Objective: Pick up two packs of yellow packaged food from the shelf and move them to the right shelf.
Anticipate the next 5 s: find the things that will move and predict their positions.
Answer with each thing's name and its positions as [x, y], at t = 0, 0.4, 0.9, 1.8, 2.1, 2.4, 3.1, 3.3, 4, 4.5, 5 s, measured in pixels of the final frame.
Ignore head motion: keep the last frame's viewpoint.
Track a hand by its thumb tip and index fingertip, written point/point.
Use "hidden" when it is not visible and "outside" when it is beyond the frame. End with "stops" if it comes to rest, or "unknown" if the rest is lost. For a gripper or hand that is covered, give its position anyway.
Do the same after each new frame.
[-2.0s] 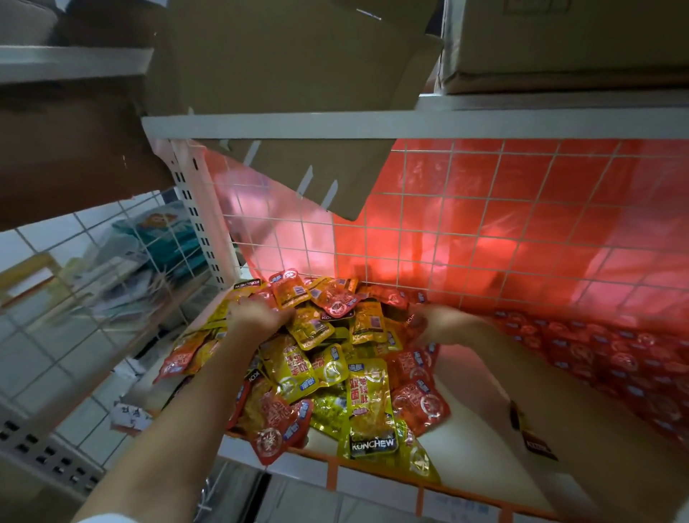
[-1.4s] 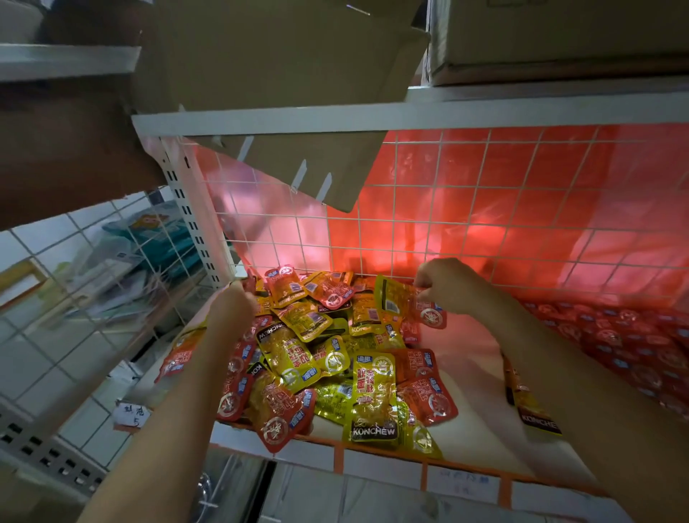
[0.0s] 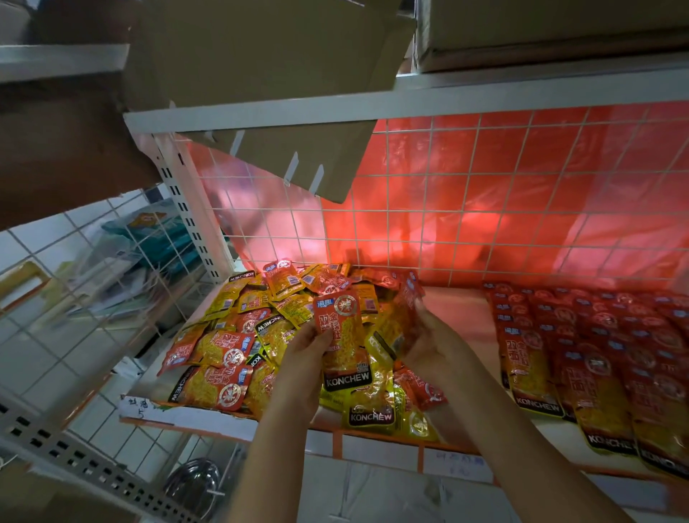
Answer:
red and yellow snack pack: [342, 340] [345, 340] [353, 341] [361, 338] [373, 343] [389, 343] [455, 361] [464, 364] [471, 364] [464, 315] [468, 306]
red and yellow snack pack: [395, 321] [406, 319] [416, 329] [425, 336] [435, 347] [450, 357] [562, 387] [541, 392] [535, 395] [539, 417] [539, 417]
left hand: [333, 330]/[343, 321] [337, 330]/[344, 320] [344, 328]/[350, 317] [348, 308]/[353, 304] [364, 312]/[369, 313] [383, 308]/[389, 315] [452, 324]/[451, 335] [457, 327]/[458, 340] [466, 329]/[469, 342] [451, 287]/[450, 290] [455, 293]/[459, 291]
right hand: [410, 298]/[399, 304] [388, 313]/[393, 319] [417, 309]/[399, 325] [423, 354]/[414, 346] [430, 358]/[429, 362] [455, 364]/[455, 376] [566, 392]/[590, 420] [549, 392]/[584, 416] [544, 397]/[586, 416] [571, 336]/[586, 335] [533, 290]/[533, 285]

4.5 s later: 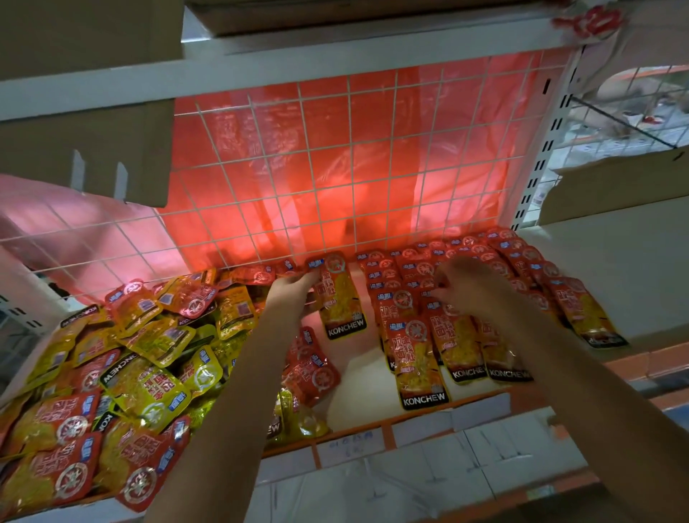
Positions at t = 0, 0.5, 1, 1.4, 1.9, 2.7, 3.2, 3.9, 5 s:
red and yellow snack pack: [336, 295] [345, 282] [351, 284] [351, 284] hidden hidden hidden hidden hidden
red and yellow snack pack: [188, 297] [188, 297] [188, 297] [188, 297] [195, 300] [197, 288] [204, 290] [229, 325] [295, 323]
red and yellow snack pack: [249, 276] [249, 276] [249, 276] [249, 276] [249, 276] [243, 270] [255, 275] [284, 305] [355, 318]
left hand: [320, 271]/[320, 274] [332, 272]/[334, 270] [339, 260]/[328, 260] [265, 267]/[257, 272] [171, 314]/[181, 299] [182, 285]/[185, 274] [185, 278]/[197, 298] [210, 293]/[216, 299] [285, 282]/[274, 301]
right hand: [428, 290]/[439, 284] [395, 254]/[396, 248] [386, 246]/[388, 244] [315, 259]/[313, 251] [261, 287]/[251, 271] [249, 269]/[240, 261] [246, 243]/[242, 245] [285, 318]/[281, 311] [358, 327]/[374, 341]

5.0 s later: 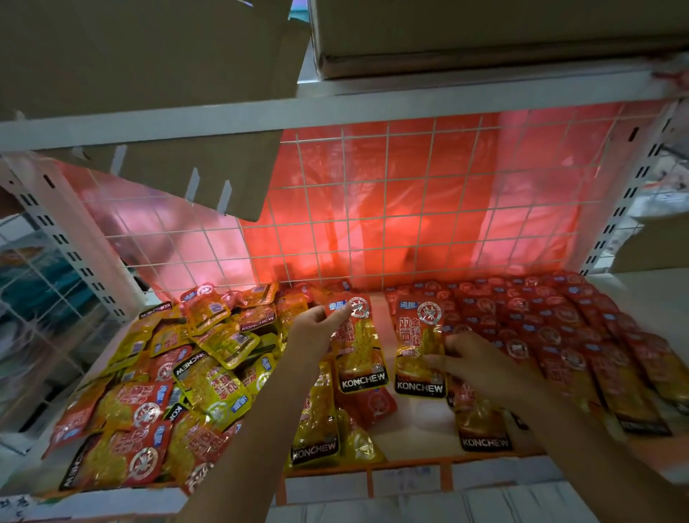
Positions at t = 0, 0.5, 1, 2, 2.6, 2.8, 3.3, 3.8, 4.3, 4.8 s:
red and yellow snack pack: [355, 343] [391, 317] [401, 315] [397, 300] [398, 292] [398, 292] hidden hidden hidden hidden
red and yellow snack pack: [420, 346] [457, 364] [446, 366] [417, 324] [409, 316] [410, 322] [409, 321] [406, 315] stops
red and yellow snack pack: [255, 295] [255, 295] [255, 295] [255, 295] [255, 295] [255, 295] [255, 295] [255, 295] [255, 295] [241, 299]
left hand: [352, 302]/[338, 319] [385, 287]/[381, 284] [389, 288]/[390, 294] [383, 290]/[389, 290] [386, 292]/[388, 289] [384, 297]/[386, 289] [388, 297]/[389, 292] [378, 273]/[374, 275] [252, 308]/[242, 297] [214, 295]/[200, 311]
right hand: [421, 356]/[438, 372] [458, 372]/[459, 380] [445, 374]/[472, 389] [427, 306]/[433, 322] [423, 301]/[423, 304] [427, 306]/[423, 311] [428, 311]/[429, 307] [407, 281]/[405, 265] [300, 303]/[294, 286] [248, 301]/[250, 291]

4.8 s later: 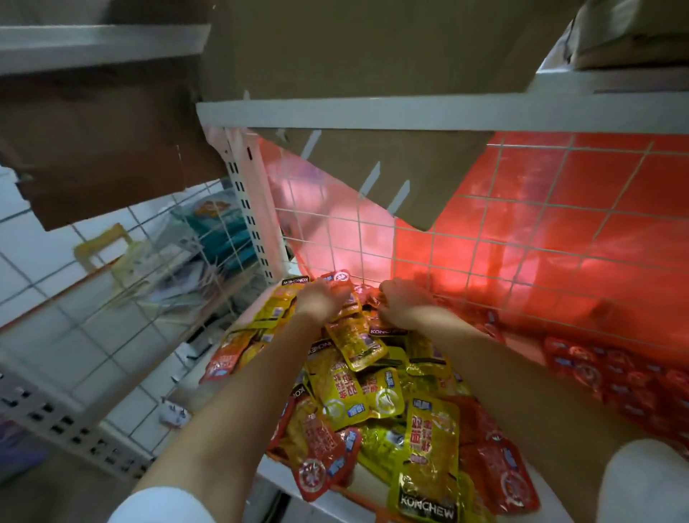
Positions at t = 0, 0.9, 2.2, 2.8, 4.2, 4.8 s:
red and yellow snack pack: [340, 291] [330, 260] [510, 466] [553, 473] [576, 393] [578, 388]
red and yellow snack pack: [374, 297] [393, 282] [590, 501] [654, 509] [614, 480] [592, 467]
left hand: [351, 286]/[333, 296] [329, 280]/[336, 281] [516, 417]/[519, 413] [557, 424]/[552, 431] [558, 385]/[559, 376] [567, 394]/[554, 373]
right hand: [382, 302]/[385, 291] [425, 292]/[415, 290] outside [655, 522]/outside [632, 470]/[630, 456] [618, 455]/[621, 450]

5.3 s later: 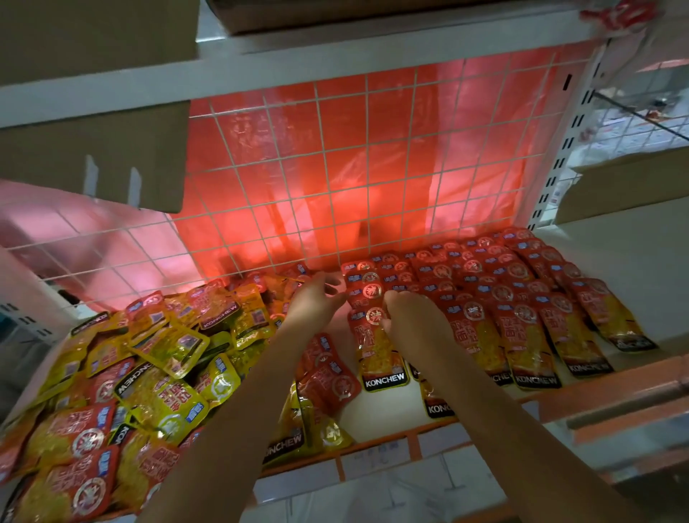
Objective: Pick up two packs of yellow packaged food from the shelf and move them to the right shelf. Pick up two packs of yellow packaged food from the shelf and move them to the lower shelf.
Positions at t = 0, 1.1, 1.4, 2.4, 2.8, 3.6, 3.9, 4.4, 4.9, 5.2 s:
red and yellow snack pack: [378, 346] [372, 331] [372, 331] [372, 331] [372, 331] [372, 331] hidden hidden hidden hidden
yellow snack pack: [170, 346] [197, 357] [209, 355] [165, 380] [242, 370] [581, 420] outside outside outside outside
yellow snack pack: [251, 318] [251, 343] [251, 343] [246, 349] [295, 363] [683, 463] outside outside outside outside
left hand: [347, 291]/[337, 282] [200, 326]/[156, 342] [199, 344]/[161, 355] [162, 359]/[166, 348] [233, 341]/[232, 336] [580, 369]/[593, 372] outside outside outside outside
right hand: [389, 312]/[386, 305] [228, 328]/[257, 300] [236, 329]/[258, 329] [244, 345]/[244, 365] [291, 397]/[284, 375] [672, 514]/[644, 496] outside outside outside outside

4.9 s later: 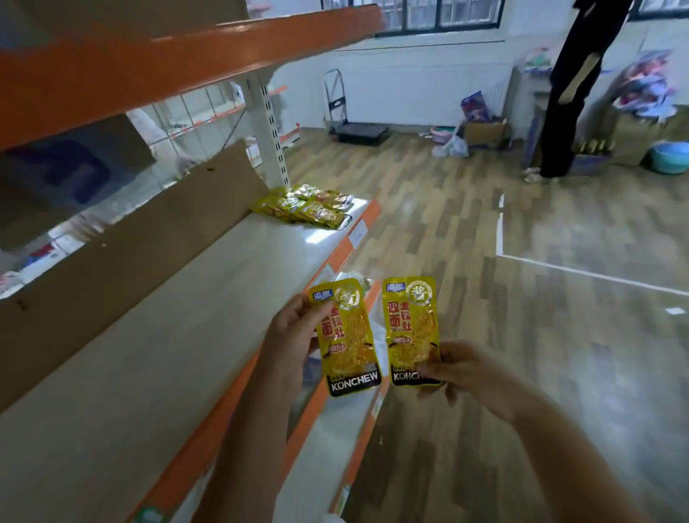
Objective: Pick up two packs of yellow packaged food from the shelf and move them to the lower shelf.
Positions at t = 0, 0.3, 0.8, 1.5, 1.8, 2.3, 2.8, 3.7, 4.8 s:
yellow snack pack: [346, 336] [369, 266] [331, 226] [257, 223] [253, 231] [253, 229] [248, 228] [242, 220] hidden
yellow snack pack: [412, 330] [415, 252] [361, 210] [302, 200] [301, 202] [286, 205] [277, 215] [271, 218] hidden
left hand: [331, 304]/[334, 307] [352, 246]/[355, 246] [312, 215]/[315, 214] [240, 218]/[243, 216] [236, 221]/[233, 226] [239, 228]/[243, 224] [235, 230]/[238, 229] [235, 232]/[241, 234] [188, 344]/[150, 363]
right hand: [414, 371]/[407, 371] [423, 278]/[416, 277] [374, 227]/[373, 227] [314, 206]/[316, 210] [310, 205]/[313, 210] [297, 199]/[306, 208] [283, 205]/[286, 210] [283, 207]/[286, 204] [191, 315]/[165, 315]

